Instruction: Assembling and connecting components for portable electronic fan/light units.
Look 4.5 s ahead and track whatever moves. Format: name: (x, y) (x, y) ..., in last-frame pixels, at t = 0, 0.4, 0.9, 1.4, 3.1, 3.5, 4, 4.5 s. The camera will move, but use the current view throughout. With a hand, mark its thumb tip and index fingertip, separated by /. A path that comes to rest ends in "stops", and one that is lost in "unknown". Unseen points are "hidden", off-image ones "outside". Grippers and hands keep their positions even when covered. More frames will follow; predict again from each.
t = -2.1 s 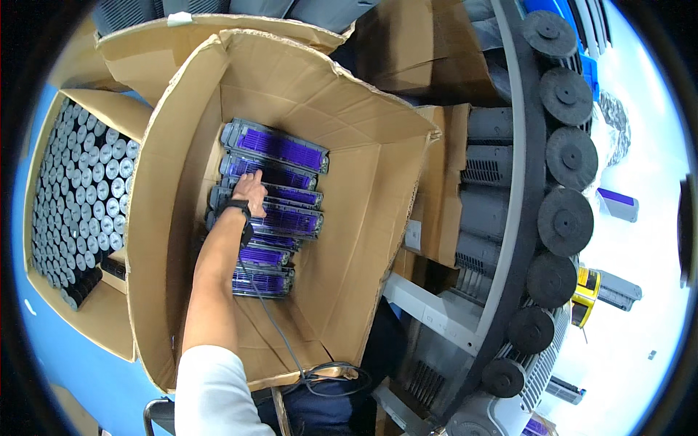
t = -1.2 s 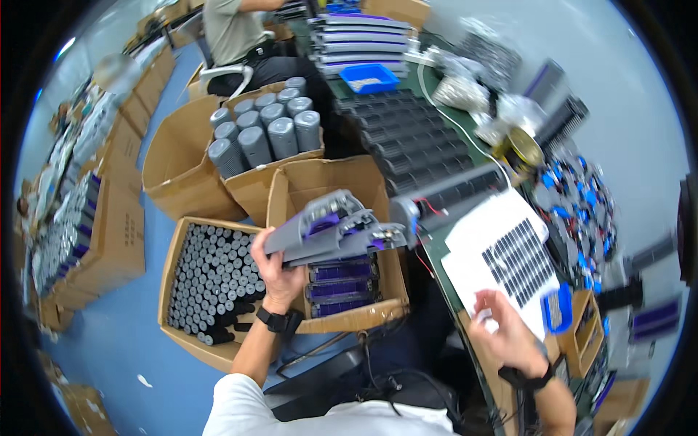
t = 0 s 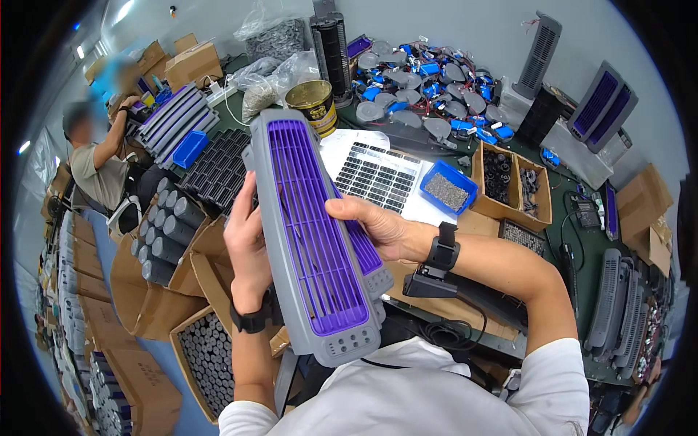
gray fan cover with purple grille: (309, 231) (290, 259) (289, 253) (287, 253) (281, 254) (277, 252) (282, 260) (281, 263)
gray fan cover with purple grille: (354, 234) (306, 214) (276, 217) (270, 219) (269, 219) (261, 216) (265, 223) (265, 224)
small black button sticker: hidden hidden hidden hidden (361, 239) (361, 237) (362, 253) (363, 257)
left hand: (281, 209)/(274, 185) (280, 242)/(292, 220) (286, 242)/(281, 227) (283, 239)/(274, 230) (273, 237)/(271, 229) (263, 238)/(264, 227) (276, 247)/(272, 235) (275, 252)/(271, 237)
right hand: (328, 196)/(301, 211) (300, 250)/(295, 207) (396, 214)/(387, 213) (384, 225)/(383, 224) (366, 242)/(361, 219) (361, 245)/(364, 229) (383, 225)/(374, 223) (375, 228)/(375, 225)

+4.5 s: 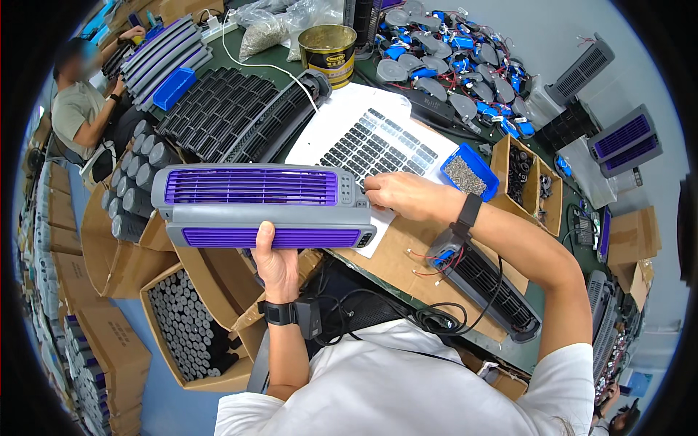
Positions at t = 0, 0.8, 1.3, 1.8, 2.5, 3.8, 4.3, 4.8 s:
gray fan cover with purple grille: (270, 234) (269, 234) (270, 234) (269, 237) (284, 218) (258, 217) hidden hidden
gray fan cover with purple grille: (255, 186) (253, 188) (255, 187) (255, 190) (272, 140) hidden hidden hidden
gray fan cover with purple grille: hidden hidden hidden hidden hidden (292, 172) (258, 232) (266, 220)
small black button sticker: (366, 238) (367, 245) (367, 247) (368, 252) (384, 248) hidden hidden hidden
small black button sticker: hidden (355, 196) (354, 203) (358, 210) hidden hidden hidden hidden
left hand: (266, 223)/(261, 201) (267, 232)/(263, 203) (268, 230)/(262, 201) (266, 238)/(264, 201) (289, 219)/(274, 186) (232, 226)/(264, 183) (227, 232)/(234, 206) (250, 217)/(239, 200)
right hand: (383, 205)/(383, 202) (364, 182)/(360, 175) (356, 195)/(348, 179) (359, 204)/(350, 174) (343, 183)/(350, 142) (345, 184)/(331, 164) (372, 183)/(361, 173) (384, 198)/(374, 196)

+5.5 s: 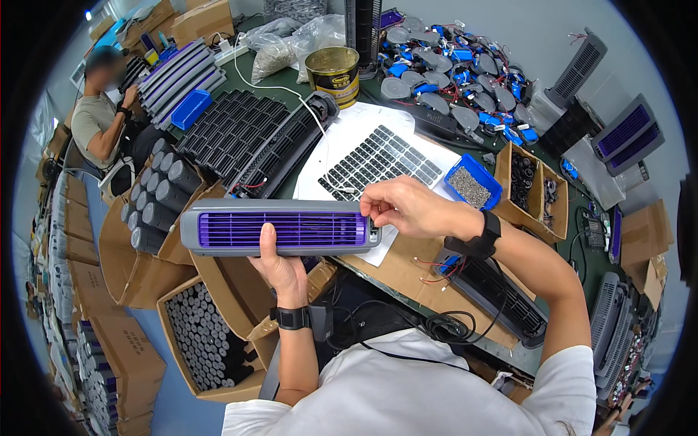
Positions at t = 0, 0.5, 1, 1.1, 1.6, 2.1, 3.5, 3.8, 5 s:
gray fan cover with purple grille: (281, 229) (281, 229) (280, 229) (280, 230) (280, 230) (277, 234) (312, 179) (344, 155) (398, 178)
left hand: (265, 226)/(250, 213) (268, 225)/(250, 214) (268, 226)/(250, 214) (268, 226)/(249, 215) (267, 228)/(249, 215) (251, 233)/(254, 214) (324, 179)/(329, 180) (329, 183)/(349, 184) (411, 264)/(390, 214)
right hand: (380, 220)/(371, 212) (374, 223)/(358, 211) (378, 227)/(364, 212) (380, 226)/(367, 214) (377, 227)/(359, 206) (368, 239)/(365, 206) (375, 167)/(345, 130) (421, 145)/(392, 104) (455, 276)/(467, 252)

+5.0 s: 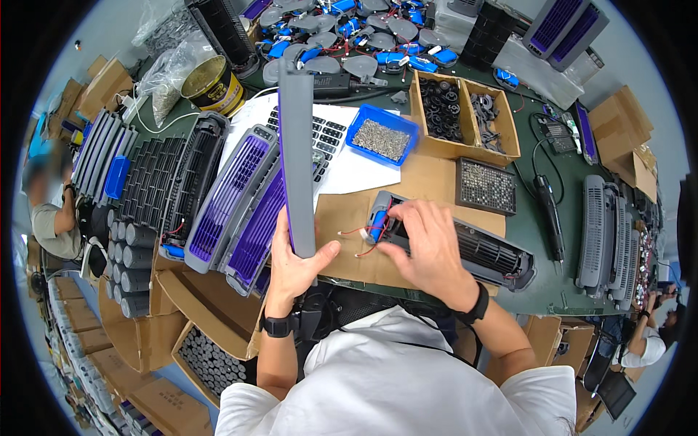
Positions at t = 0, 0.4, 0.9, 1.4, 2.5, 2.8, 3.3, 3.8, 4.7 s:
gray fan cover with purple grille: (297, 163) (255, 173) (253, 177) (253, 177) (253, 177) (253, 177) (256, 192) (258, 187) (323, 137)
dark fan body with blue battery and wires: (458, 242) (458, 242) (458, 242) (467, 249) (466, 241) (473, 239) stops
left hand: (339, 247)/(304, 202) (276, 225)/(267, 193) (286, 204)/(259, 173) (389, 272)/(404, 248) (380, 286)/(392, 254) (337, 213)/(317, 179) (248, 220)/(247, 201) (244, 212)/(292, 176) (368, 197)/(389, 161)
right hand: (392, 243)/(392, 216) (384, 238)/(377, 228) (421, 195)/(413, 197) (433, 204)/(419, 209) (442, 215)/(429, 214) (447, 211)/(443, 202) (448, 217)/(451, 211) (397, 237)/(396, 234) (410, 231)/(400, 224)

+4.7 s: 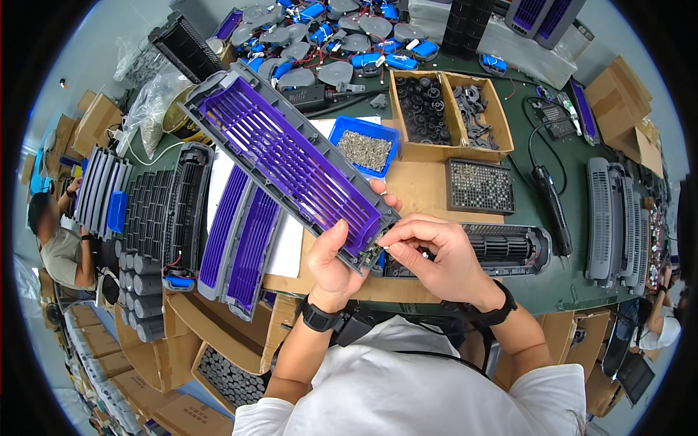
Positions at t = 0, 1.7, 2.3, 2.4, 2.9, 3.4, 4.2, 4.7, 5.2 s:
gray fan cover with purple grille: (289, 163) (265, 174) (311, 143) (318, 142) (316, 139) (280, 179) (280, 152) (275, 142) (273, 135)
left hand: (339, 223)/(364, 176) (381, 262)/(378, 187) (337, 235)/(379, 179) (357, 233)/(378, 184) (374, 249)/(346, 205) (335, 254)/(318, 218) (316, 206)/(344, 161) (347, 231)/(365, 164) (358, 244)/(373, 168)
right hand: (393, 249)/(381, 243) (387, 235)/(406, 214) (387, 258)/(379, 243) (389, 258)/(381, 243) (388, 255)/(388, 246) (437, 209)/(429, 194) (397, 220)/(390, 212) (389, 228)/(409, 206) (388, 231)/(406, 206)

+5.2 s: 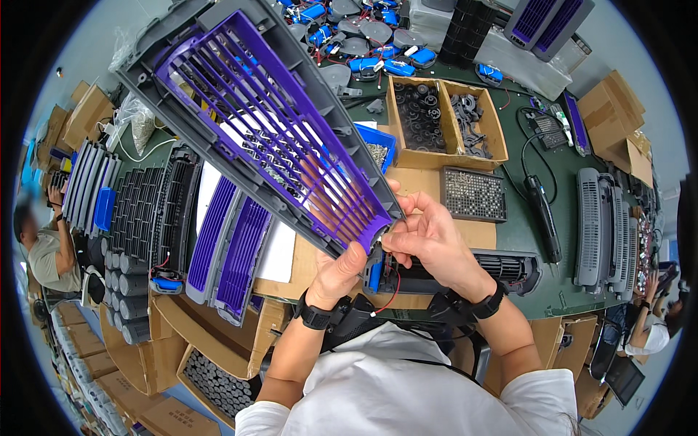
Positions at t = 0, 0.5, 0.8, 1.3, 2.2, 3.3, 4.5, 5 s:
gray fan cover with purple grille: (273, 136) (269, 147) (283, 140) (275, 177) (299, 166) (286, 157) (292, 152) (297, 154)
left hand: (359, 252)/(372, 174) (336, 233)/(350, 172) (351, 240)/(366, 179) (284, 222)/(334, 176) (301, 208)/(350, 165) (328, 229)/(354, 170) (324, 224)/(363, 172) (317, 219)/(363, 170)
right hand: (384, 238)/(402, 214) (381, 239)/(396, 232) (381, 243)/(391, 232) (452, 250)/(446, 236) (385, 260)/(380, 249) (385, 261)/(397, 242) (381, 259)/(393, 241) (378, 260)/(391, 246)

